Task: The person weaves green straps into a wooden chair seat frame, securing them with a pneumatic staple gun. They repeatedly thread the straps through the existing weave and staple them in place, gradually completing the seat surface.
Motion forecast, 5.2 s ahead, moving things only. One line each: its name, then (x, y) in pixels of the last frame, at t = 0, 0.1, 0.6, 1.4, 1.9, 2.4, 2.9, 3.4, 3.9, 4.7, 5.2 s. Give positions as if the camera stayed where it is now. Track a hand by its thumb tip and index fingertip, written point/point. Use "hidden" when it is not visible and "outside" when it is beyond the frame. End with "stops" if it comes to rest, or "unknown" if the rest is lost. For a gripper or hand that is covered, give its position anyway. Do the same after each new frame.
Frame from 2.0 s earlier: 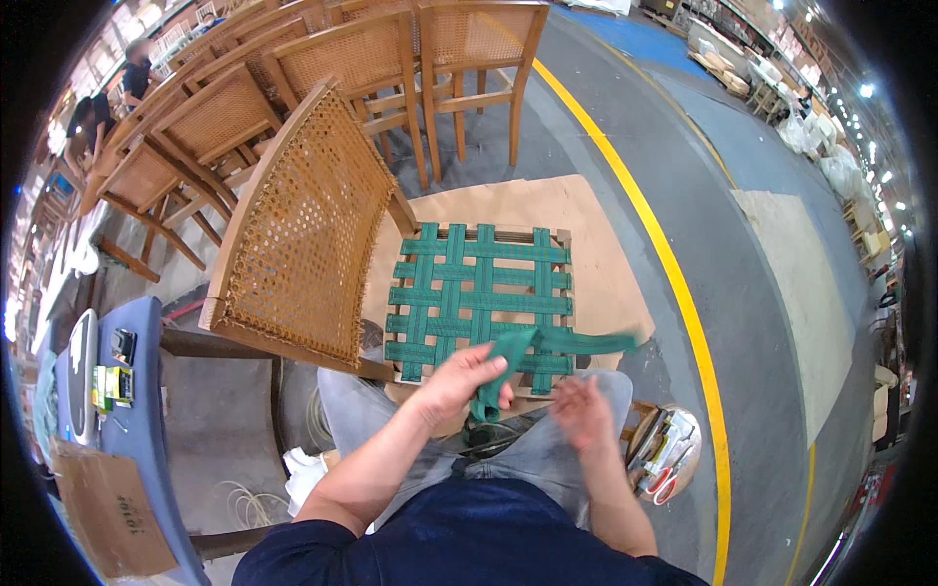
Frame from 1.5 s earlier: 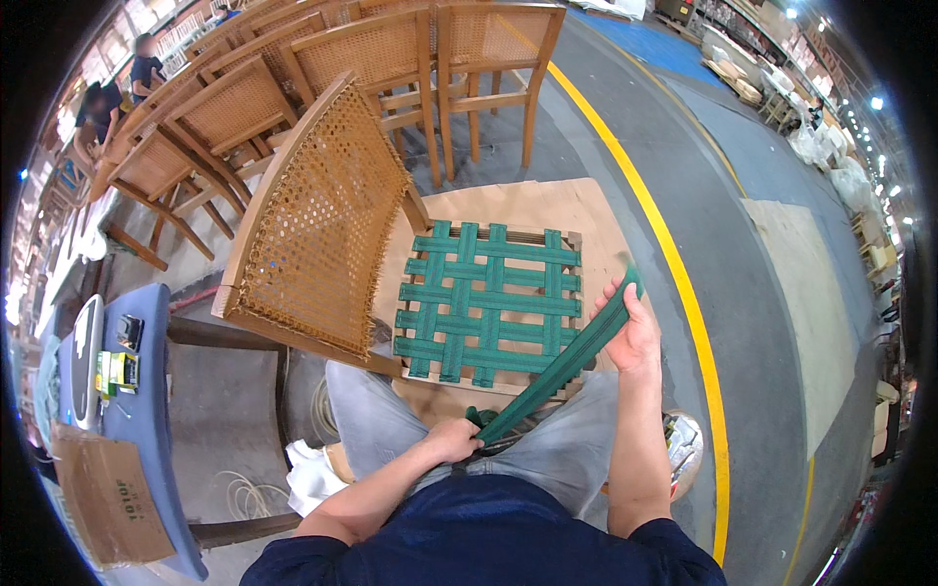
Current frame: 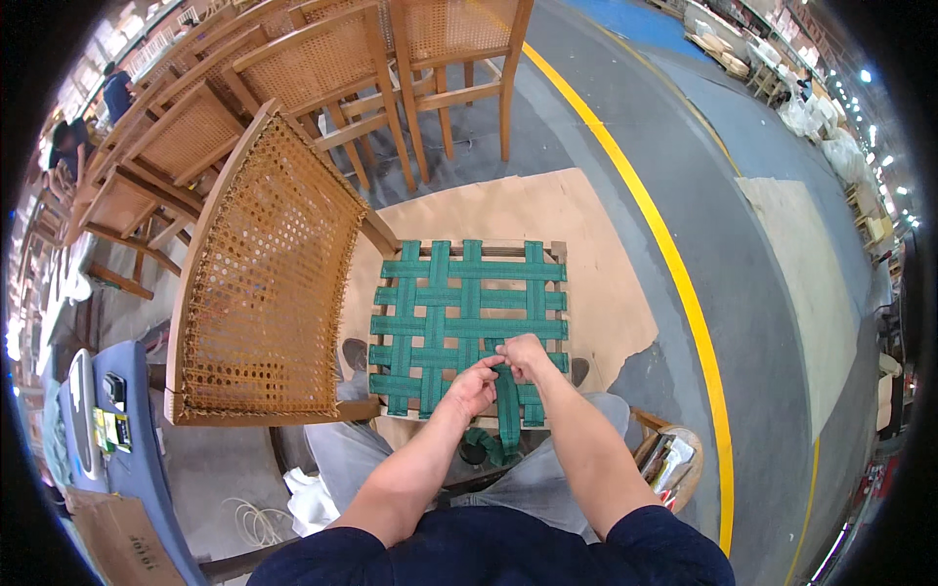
green webbing strap: (507, 403) (504, 406) (505, 379) (504, 347) (496, 345) (498, 342) (500, 342) (503, 344) (504, 350) (491, 343) (502, 349)
pneumatic staple gun: (667, 464) (667, 464) (667, 464) (667, 464) (667, 464) (667, 464) (667, 464) (667, 464) (667, 464) (656, 461) (676, 440)
left hand: (500, 375)/(507, 358) (488, 378)/(495, 368) (478, 285)/(496, 284) (474, 313)/(474, 297) (491, 288)/(498, 287) (489, 278)/(492, 279) (493, 273)/(496, 275) (486, 275)/(483, 265) (501, 275)/(496, 251) (493, 268)/(490, 242) (503, 274)/(498, 247)
right hand: (499, 346)/(501, 354) (502, 339)/(504, 347) (514, 308)/(513, 301) (513, 266)/(524, 276) (501, 278)/(512, 291) (508, 277)/(507, 279) (508, 279)/(508, 272) (510, 260)/(512, 258) (504, 248)/(506, 248) (668, 465)/(675, 470) (669, 442)/(689, 425)

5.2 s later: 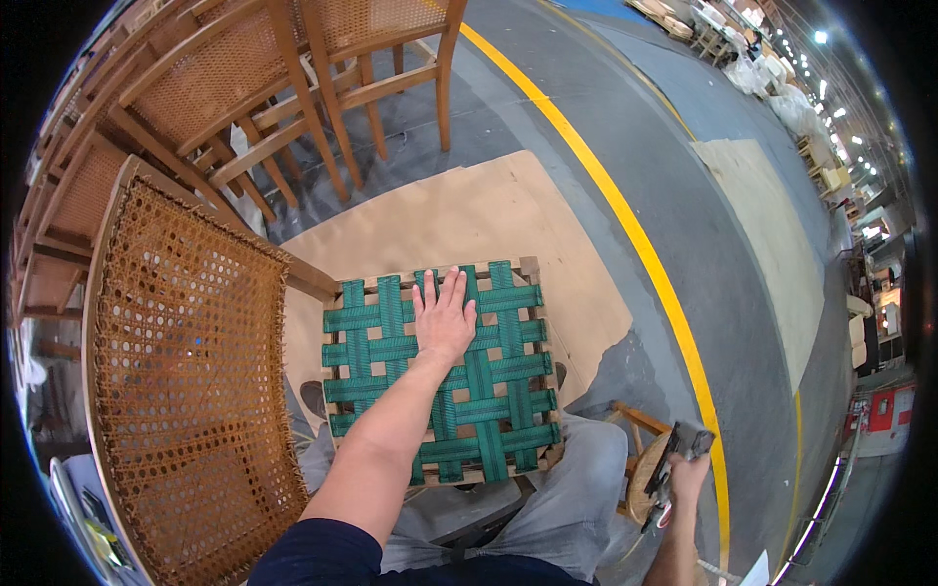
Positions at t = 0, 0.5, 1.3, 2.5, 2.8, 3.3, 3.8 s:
green webbing strap: (479, 384) (489, 378) (493, 378) (493, 376) (481, 388) (482, 415) (495, 438)
pneumatic staple gun: (679, 457) (507, 293) (488, 287) (502, 292) (651, 373) (670, 473) (671, 468)
left hand: (470, 302)/(460, 270) (477, 301)/(466, 269) (471, 300)/(465, 276) (466, 301)/(464, 287) (449, 299)/(447, 283) (472, 473)/(477, 473) (469, 437)/(474, 434)
right hand: (670, 456)/(688, 434) (494, 272)/(503, 276) (472, 269)/(484, 280) (488, 269)/(497, 273) (647, 342)/(646, 344) (684, 448)/(674, 449) (689, 450)/(694, 445)

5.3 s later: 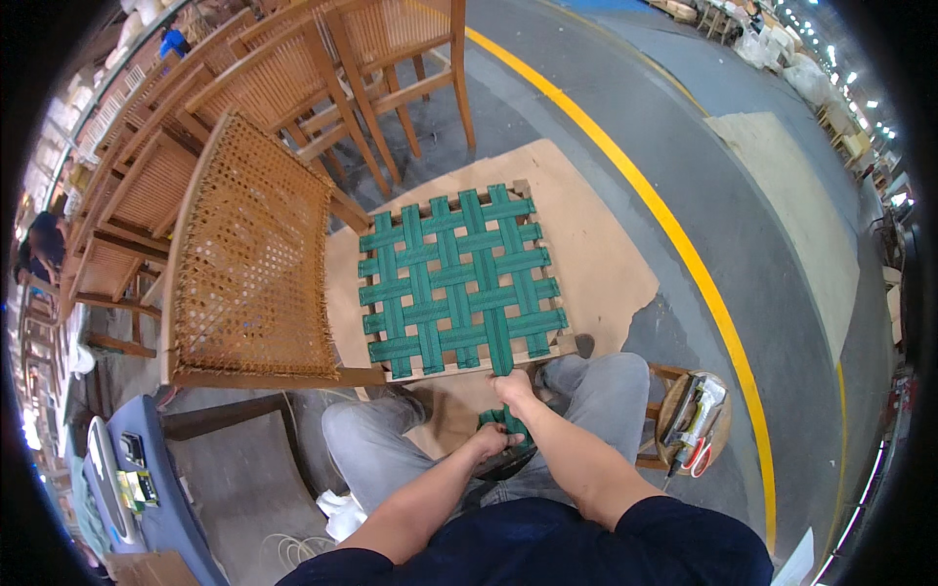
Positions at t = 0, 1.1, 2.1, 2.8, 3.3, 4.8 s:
green webbing strap: (500, 352) (508, 395) (490, 363) (520, 350) (525, 350) (498, 386)
pneumatic staple gun: (695, 412) (695, 412) (697, 420) (645, 386) (531, 379) (563, 400)
left hand: (528, 435)/(521, 435) (480, 373)/(497, 366) (488, 350)/(497, 347) (499, 347)/(506, 347) (503, 352)/(512, 352) (507, 384)/(512, 390)
right hand: (486, 376)/(495, 382) (495, 392)/(509, 389) (700, 419)/(715, 416) (639, 373)/(648, 363) (523, 379)/(528, 382) (563, 383)/(564, 385)

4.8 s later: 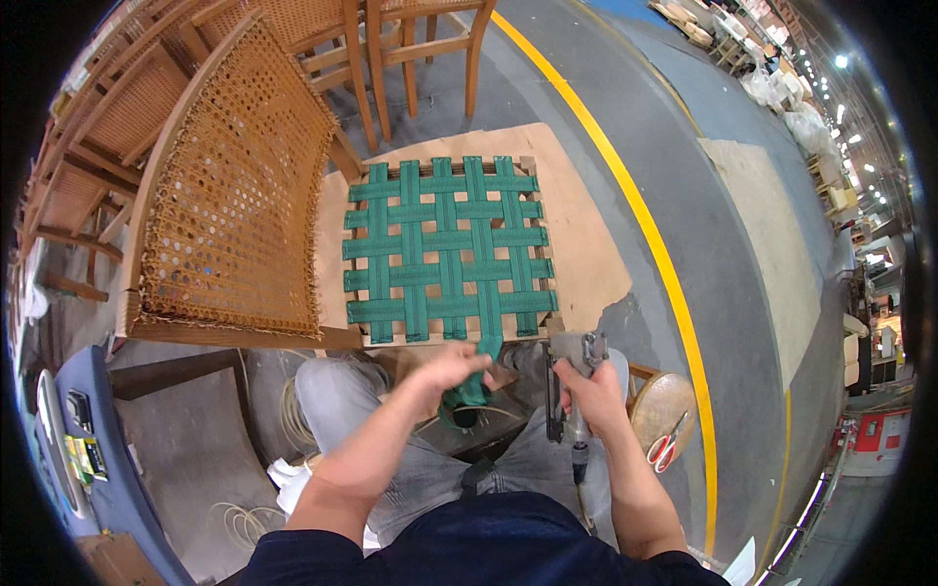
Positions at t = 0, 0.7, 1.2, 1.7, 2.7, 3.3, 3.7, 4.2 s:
green webbing strap: (481, 359) (483, 329) (484, 324) (462, 354) (484, 365) (471, 355) (465, 353) (484, 359)
pneumatic staple gun: (573, 381) (508, 340) (497, 339) (599, 355) (673, 419) (691, 425) stops
red-handled scissors: (665, 445) (665, 445) (665, 445) (665, 445) (665, 445) (690, 458) (563, 358) (539, 347)
left hand: (488, 358)/(492, 364) (494, 300)/(499, 314) (493, 297)/(500, 312) (493, 312)/(493, 319) (480, 356)/(485, 361) (470, 315)/(482, 319) (466, 308)/(475, 314) (492, 314)/(499, 322)
right hand: (558, 363)/(557, 366) (508, 342)/(513, 347) (501, 342)/(508, 344) (611, 343)/(611, 348) (666, 415)/(673, 419) (676, 455)/(694, 445) (560, 372)/(567, 343) (528, 354)/(526, 331)

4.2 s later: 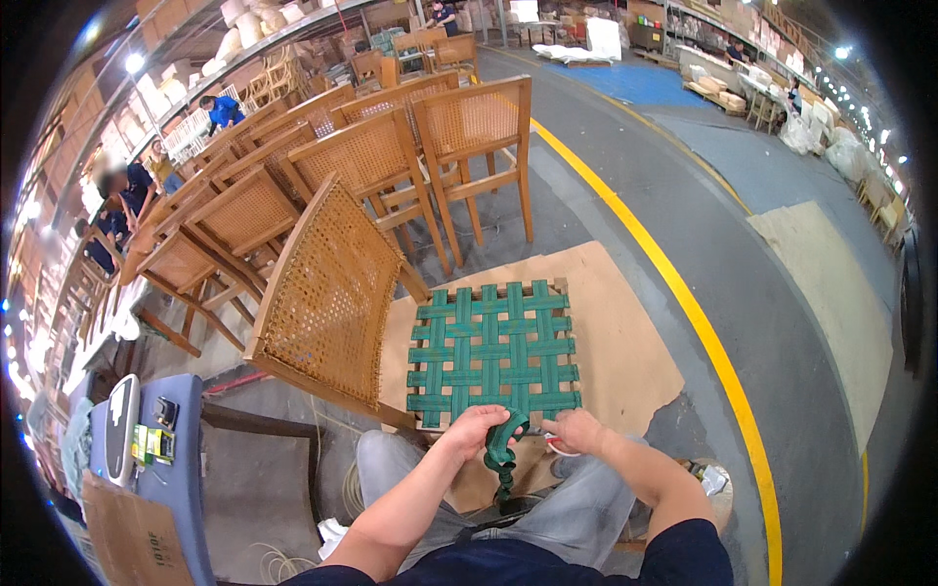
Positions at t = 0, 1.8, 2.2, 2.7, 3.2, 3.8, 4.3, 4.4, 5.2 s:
green webbing strap: (500, 444) (527, 422) (548, 406) (520, 464) (465, 461) (483, 469) (467, 458) (458, 456) (502, 442)
red-handled scissors: (554, 439) (701, 531) stops
wooden cane-back chair with green webbed seat: (416, 334) (416, 334) (416, 334) (416, 334) (415, 338) (412, 361) (401, 364) stops
left hand: (507, 409)/(514, 415) (519, 460)/(510, 416) (475, 432)/(492, 438) (515, 510)/(522, 498) (451, 444)/(463, 440) (479, 455)/(488, 446) (429, 404)/(437, 397) (422, 405)/(426, 400) (486, 408)/(473, 418)
right hand: (549, 448)/(549, 429) (541, 413)/(536, 408) (658, 379)/(636, 377) (523, 420)/(513, 426) (582, 375)/(591, 373) (542, 444)/(556, 447) (493, 500)/(491, 503) (507, 505)/(506, 510) (518, 437)/(523, 430)

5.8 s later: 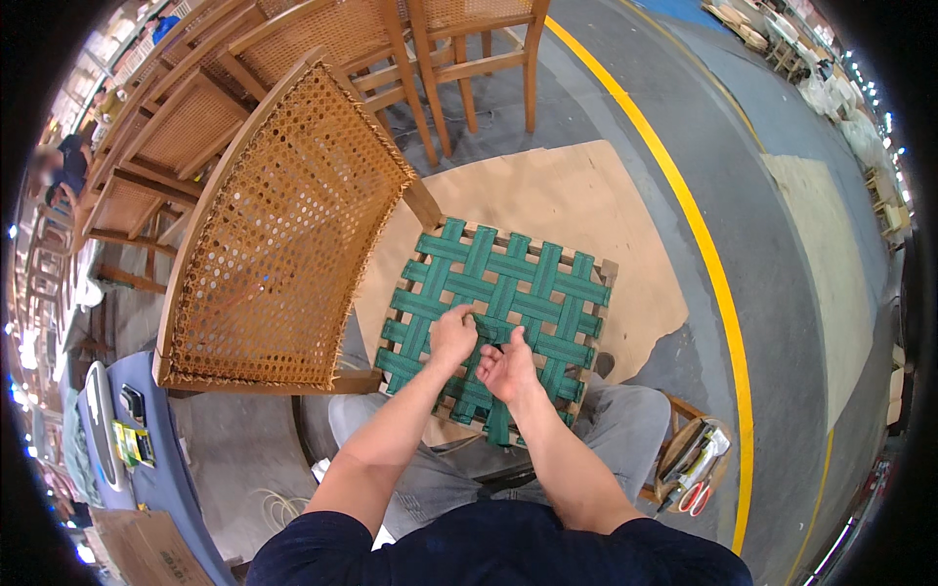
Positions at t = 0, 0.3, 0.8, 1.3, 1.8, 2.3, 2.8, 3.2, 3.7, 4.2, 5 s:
green webbing strap: (498, 344) (506, 337) (481, 342) (529, 338) (513, 379) (507, 410) (494, 391) (492, 397) (505, 380) (497, 319) (499, 332)
left hand: (467, 313)/(468, 306) (480, 315)/(475, 327) (483, 313)/(477, 322) (504, 266)/(503, 273) (489, 343)/(488, 326) (483, 365)/(482, 360) (478, 363)/(478, 369) (479, 374)/(471, 359) (495, 347)/(506, 352) (427, 256)/(426, 248) (451, 256)/(442, 239)
right hand: (522, 325)/(492, 338) (530, 313)/(496, 320) (484, 338)/(476, 352) (568, 399)/(560, 377) (509, 326)/(508, 322) (513, 352)/(514, 345) (499, 364)/(495, 351) (496, 366)/(493, 354) (509, 339)/(509, 332) (459, 235)/(464, 235) (497, 217)/(494, 221)

